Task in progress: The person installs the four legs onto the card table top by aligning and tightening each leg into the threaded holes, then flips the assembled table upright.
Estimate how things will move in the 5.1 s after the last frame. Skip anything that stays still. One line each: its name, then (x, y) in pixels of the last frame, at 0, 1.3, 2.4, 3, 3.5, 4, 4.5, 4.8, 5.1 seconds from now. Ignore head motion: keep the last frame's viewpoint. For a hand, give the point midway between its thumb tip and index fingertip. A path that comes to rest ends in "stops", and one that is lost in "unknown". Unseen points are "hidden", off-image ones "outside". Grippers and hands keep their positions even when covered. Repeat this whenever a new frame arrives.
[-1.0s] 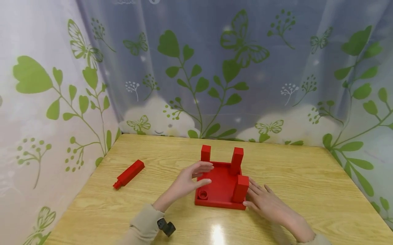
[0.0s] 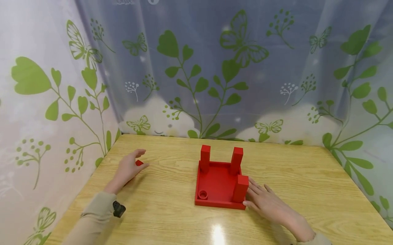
red table leg: (138, 165) (138, 164) (174, 160) (198, 174) (203, 181) (203, 184) stops
left hand: (150, 156) (146, 155) (175, 151) (199, 163) (206, 170) (207, 175) stops

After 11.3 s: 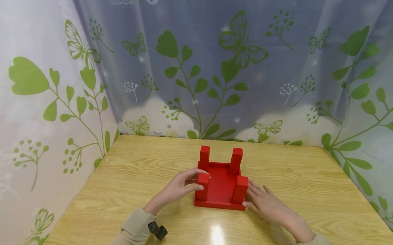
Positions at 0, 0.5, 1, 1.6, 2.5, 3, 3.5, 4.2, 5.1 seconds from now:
red table leg: (203, 187) (203, 187) (203, 187) (203, 187) (202, 188) (203, 186) (201, 174) (197, 160) (207, 134)
red table top with attached legs: (219, 186) (219, 186) (219, 186) (219, 186) (219, 185) (220, 186) (221, 178) (220, 171) (228, 158)
left hand: (207, 178) (204, 169) (193, 157) (193, 166) (199, 176) (200, 173) (200, 167) (197, 163) (200, 155)

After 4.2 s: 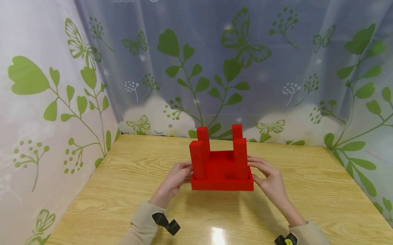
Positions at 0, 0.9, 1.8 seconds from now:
red table leg: (198, 161) (209, 135) hidden
red table top with attached legs: (222, 171) (231, 158) hidden
left hand: (198, 163) (202, 155) unknown
right hand: (244, 167) (251, 160) unknown

